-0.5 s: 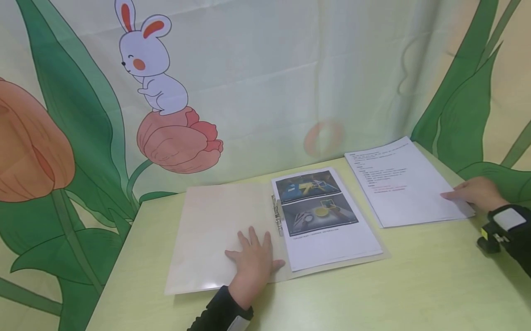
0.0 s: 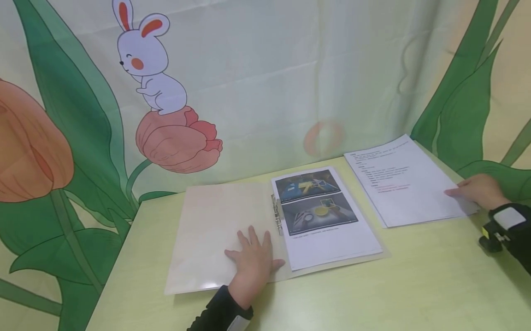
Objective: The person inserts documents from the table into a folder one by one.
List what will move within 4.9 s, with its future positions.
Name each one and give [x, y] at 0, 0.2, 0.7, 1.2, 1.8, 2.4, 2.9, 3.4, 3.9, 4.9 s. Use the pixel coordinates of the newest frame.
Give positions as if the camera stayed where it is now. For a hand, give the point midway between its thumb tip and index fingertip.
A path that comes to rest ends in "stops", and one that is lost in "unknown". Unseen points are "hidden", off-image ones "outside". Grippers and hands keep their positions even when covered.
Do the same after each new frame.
sheet with black and red text: [406, 180] [405, 180] [406, 179] [405, 177] [407, 175] [410, 169] [409, 172] [404, 172] [389, 175] [362, 183]
right hand: [447, 191] [448, 191] [449, 187] [449, 181] [453, 179] [458, 179] [457, 181] [451, 182] [436, 182] [408, 185]

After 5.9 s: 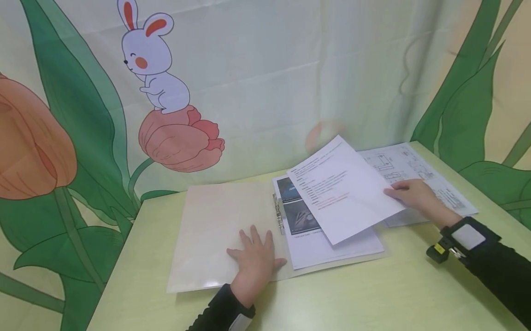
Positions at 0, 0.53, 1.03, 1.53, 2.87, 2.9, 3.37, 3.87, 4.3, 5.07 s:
sheet with black and red text: [343, 189] [336, 196] [332, 204] [330, 207] [326, 214] stops
right hand: [384, 189] [377, 194] [371, 199] [367, 207] [356, 222] [356, 222] [359, 219] [376, 214] [403, 201] [438, 194]

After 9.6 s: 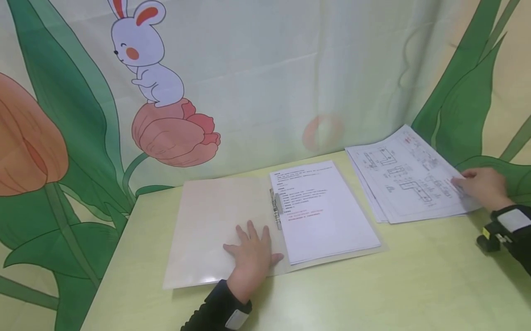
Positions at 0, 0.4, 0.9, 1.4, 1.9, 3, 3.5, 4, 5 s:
technical drawing sheets: [409, 175] [410, 175] [409, 174] [405, 172] [395, 173] [371, 179] [356, 183] [346, 188] [334, 195]
right hand: [452, 179] [454, 180] [455, 184] [451, 183] [441, 181] [411, 183] [396, 184] [386, 186] [371, 193]

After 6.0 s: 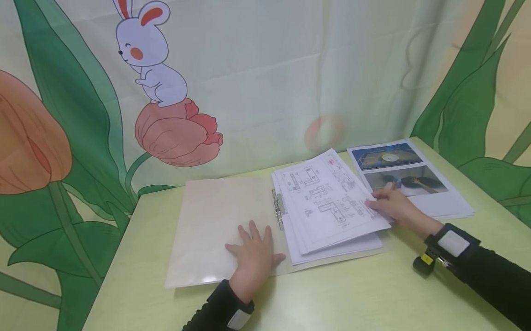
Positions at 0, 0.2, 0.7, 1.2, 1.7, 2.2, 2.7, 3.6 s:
technical drawing sheets: [330, 202] [330, 205] [328, 207] [327, 209] stops
right hand: [365, 198] [364, 200] [362, 205] [358, 208] [354, 210] [351, 210] [352, 209] [392, 186]

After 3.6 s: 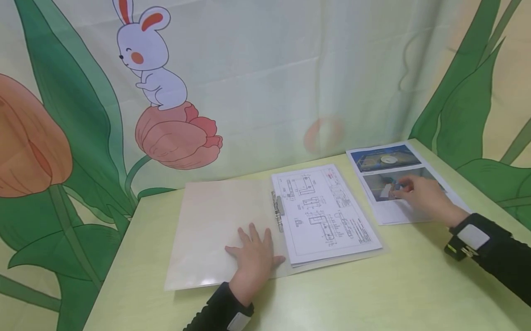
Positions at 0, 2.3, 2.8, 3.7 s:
right hand: [391, 187] [442, 189] [443, 186] [441, 184]

